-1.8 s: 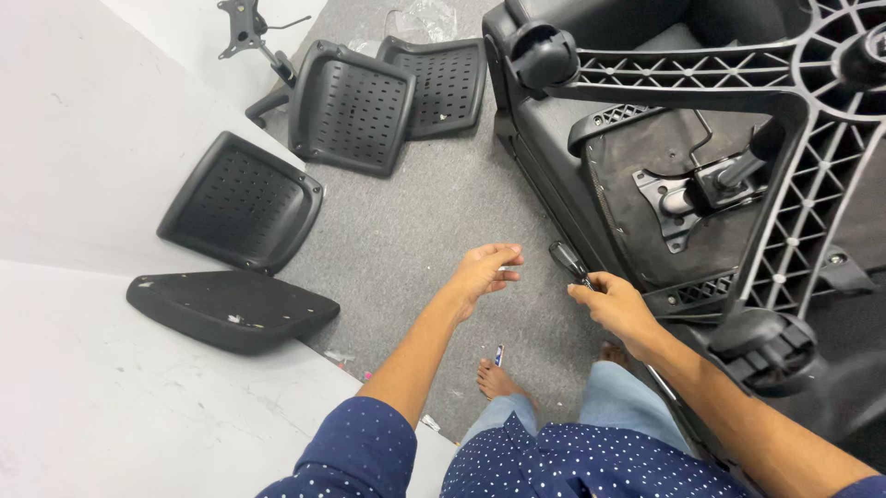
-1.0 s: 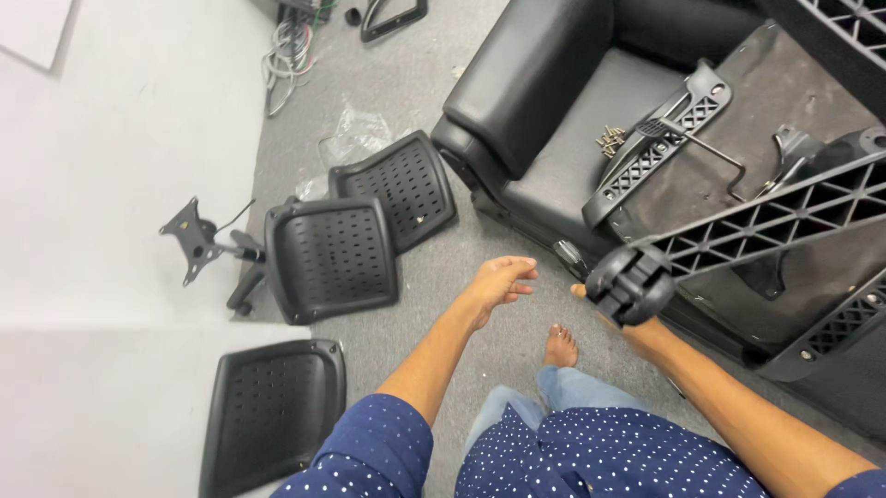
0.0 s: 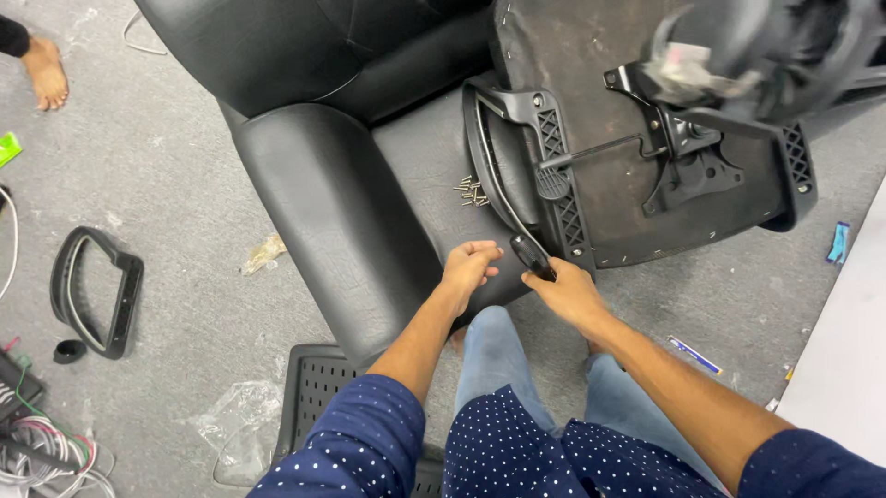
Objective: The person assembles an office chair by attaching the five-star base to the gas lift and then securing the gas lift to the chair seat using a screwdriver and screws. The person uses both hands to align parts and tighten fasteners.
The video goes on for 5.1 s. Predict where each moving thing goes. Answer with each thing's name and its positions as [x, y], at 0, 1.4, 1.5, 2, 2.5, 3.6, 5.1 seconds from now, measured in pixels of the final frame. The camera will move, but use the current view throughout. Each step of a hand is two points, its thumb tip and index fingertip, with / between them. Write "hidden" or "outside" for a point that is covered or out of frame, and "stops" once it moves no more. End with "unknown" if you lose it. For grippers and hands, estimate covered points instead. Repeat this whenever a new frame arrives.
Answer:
black-handled screwdriver: [547, 271] [539, 252] [531, 252] [539, 246] [541, 241] [525, 294] [843, 316]
handful of screws: [472, 191] [498, 182] [488, 182] [486, 189] [510, 178] [485, 290] hidden
left hand: [499, 252]/[494, 247] [488, 206]/[495, 193] [486, 212]/[495, 194] [480, 212]/[481, 198] [519, 178]/[512, 170] [497, 279]/[507, 284] [679, 330]/[689, 336]
right hand: [526, 279]/[537, 279] [512, 243]/[510, 244] [510, 245]/[508, 247] [519, 239]/[518, 240] [522, 235]/[521, 235] [496, 292]/[499, 291] [813, 322]/[793, 305]

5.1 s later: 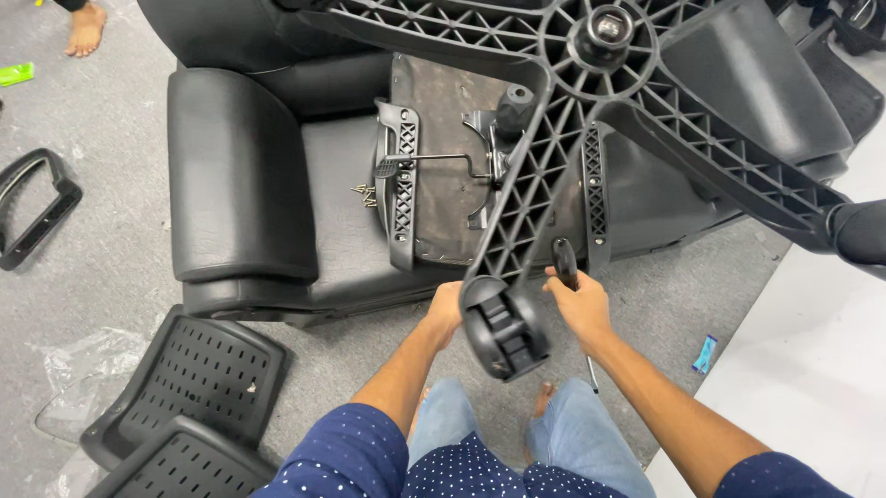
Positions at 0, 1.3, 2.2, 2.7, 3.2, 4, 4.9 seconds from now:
black-handled screwdriver: [572, 284] [529, 212] [542, 191] [541, 190] [538, 195] [531, 199] [528, 199]
chair base with gas lift and mounting plate: [533, 145] [498, 146] [495, 134] [497, 133] [497, 134] [496, 133] [493, 128]
left hand: [477, 287]/[486, 296] [467, 203]/[463, 203] [466, 191]/[462, 188] [470, 191]/[465, 185] [473, 188]/[468, 187] [453, 165]/[441, 171] [422, 140]/[418, 149]
right hand: [549, 283]/[546, 274] [522, 208]/[521, 200] [523, 196]/[527, 192] [522, 198]/[527, 195] [528, 199]/[525, 192] stops

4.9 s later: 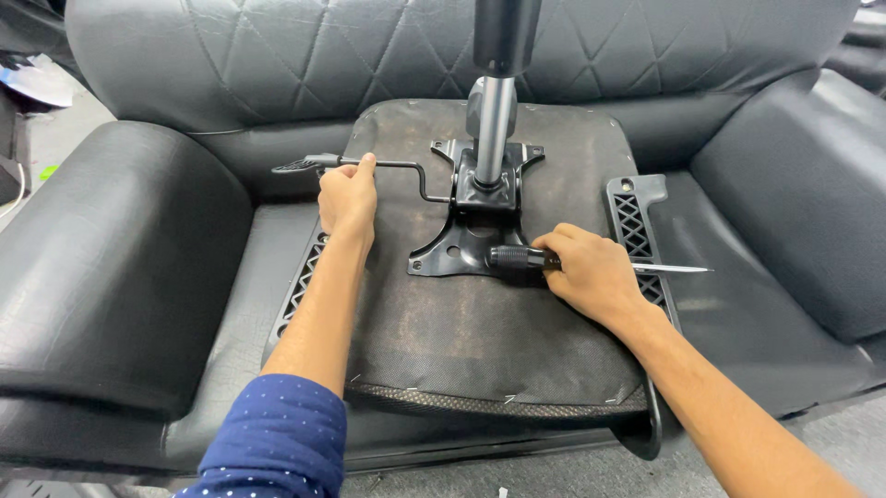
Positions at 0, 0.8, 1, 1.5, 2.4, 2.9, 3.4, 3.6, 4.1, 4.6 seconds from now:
black-handled screwdriver: [558, 260] [556, 261] [554, 264] [593, 247] [611, 158] [593, 177] [569, 223] [554, 248] [656, 231] [579, 201]
chair base with gas lift and mounting plate: [491, 145] [496, 142] [500, 140] [516, 141] [508, 140] [481, 121] [472, 130] [472, 129] [467, 129] [463, 137]
left hand: [369, 157]/[370, 178] [498, 196]/[415, 173] [500, 194]/[424, 167] [523, 196]/[479, 172] [533, 237]/[466, 178] [488, 222]/[459, 152] [456, 232]/[457, 151] [441, 229]/[452, 165] [457, 211]/[425, 179] [495, 219]/[419, 206]
right hand: [550, 269]/[537, 248] [544, 266]/[544, 253] [539, 268]/[540, 259] [559, 253]/[570, 269] [591, 160]/[602, 170] [575, 178]/[593, 170] [559, 227]/[575, 227] [537, 250]/[549, 257] [621, 219]/[617, 236] [564, 207]/[560, 192]

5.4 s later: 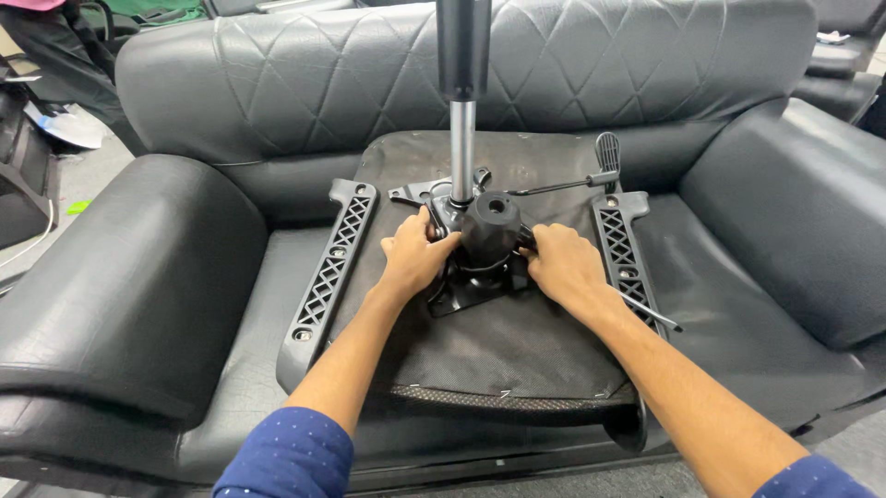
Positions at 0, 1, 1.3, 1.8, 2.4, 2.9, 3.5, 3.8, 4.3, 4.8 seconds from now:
black-handled screwdriver: [554, 253] [573, 207] [559, 229] [559, 224] [567, 241] [532, 264] [534, 277] [533, 278] [553, 278] [579, 279]
left hand: [459, 237]/[436, 232] [517, 264]/[478, 225] [510, 250]/[479, 228] [501, 253]/[484, 219] [492, 257]/[482, 222] [490, 257]/[480, 221] [490, 255]/[476, 224] [491, 255]/[478, 221] [492, 253]/[479, 221] [485, 262]/[455, 224]
right hand: [528, 250]/[540, 247] [545, 212]/[547, 222] [533, 193]/[529, 206] [545, 189]/[541, 194] [546, 205]/[549, 214] [509, 265]/[517, 272] [513, 278]/[519, 279] [514, 280]/[522, 283] [517, 280]/[521, 288] [547, 270]/[553, 283]

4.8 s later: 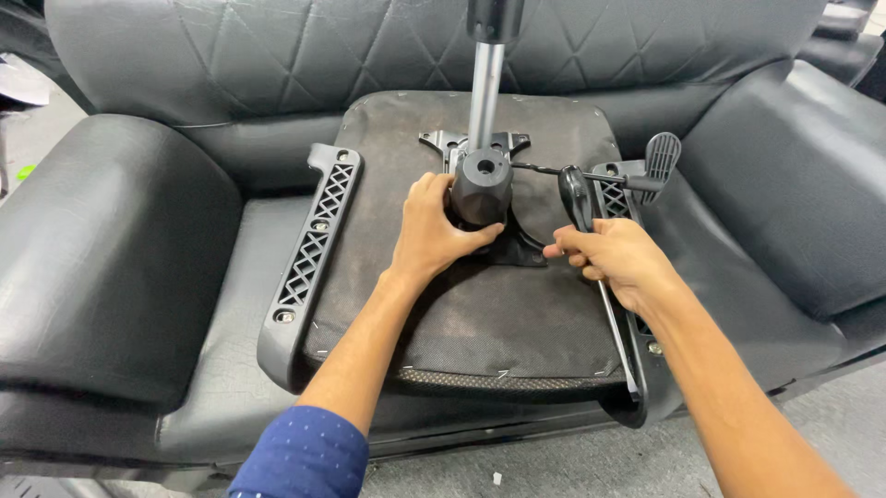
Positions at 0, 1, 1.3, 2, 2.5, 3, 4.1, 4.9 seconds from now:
black-handled screwdriver: [591, 243] [570, 250] [569, 250] [572, 249] [570, 249] [583, 246] [581, 243] [556, 239]
left hand: [495, 226]/[463, 185] [435, 223]/[429, 220] [434, 225]/[428, 220] [540, 257]/[530, 242] [549, 263]/[538, 247] [541, 256]/[533, 247] [547, 258]/[532, 243] [490, 231]/[509, 238]
right hand: [558, 235]/[563, 248] [543, 249]/[549, 264] [542, 250]/[545, 260] [545, 245]/[548, 249] [541, 244]/[546, 254] [549, 237]/[552, 245] [548, 235]/[551, 244] [514, 243]/[521, 253]

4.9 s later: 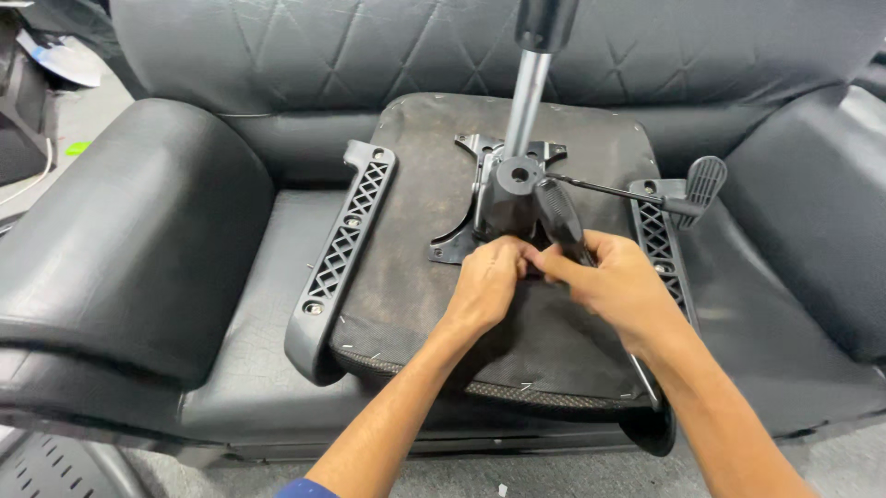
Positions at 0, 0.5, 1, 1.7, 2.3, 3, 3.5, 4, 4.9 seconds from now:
black-handled screwdriver: [584, 259] [479, 259] [467, 257] [463, 259] [461, 258] [453, 253] [452, 255] [454, 257] [464, 253]
metal screw: hidden [437, 268] [427, 264] [415, 258] [415, 262] [422, 260] stops
left hand: [515, 245]/[533, 254] [435, 255]/[450, 265] [409, 238]/[411, 239] [423, 256]/[420, 251] [436, 259]/[411, 261] [430, 264]/[421, 252] [431, 267]/[422, 253] [430, 267]/[424, 252] [398, 241]/[411, 242]
right hand: [540, 260]/[546, 271] [448, 274]/[454, 276] [444, 257]/[446, 245] [442, 259]/[441, 242] [441, 262]/[437, 244] [427, 253]/[440, 249] [427, 256]/[434, 247] [432, 259]/[440, 248] [435, 265]/[438, 244]

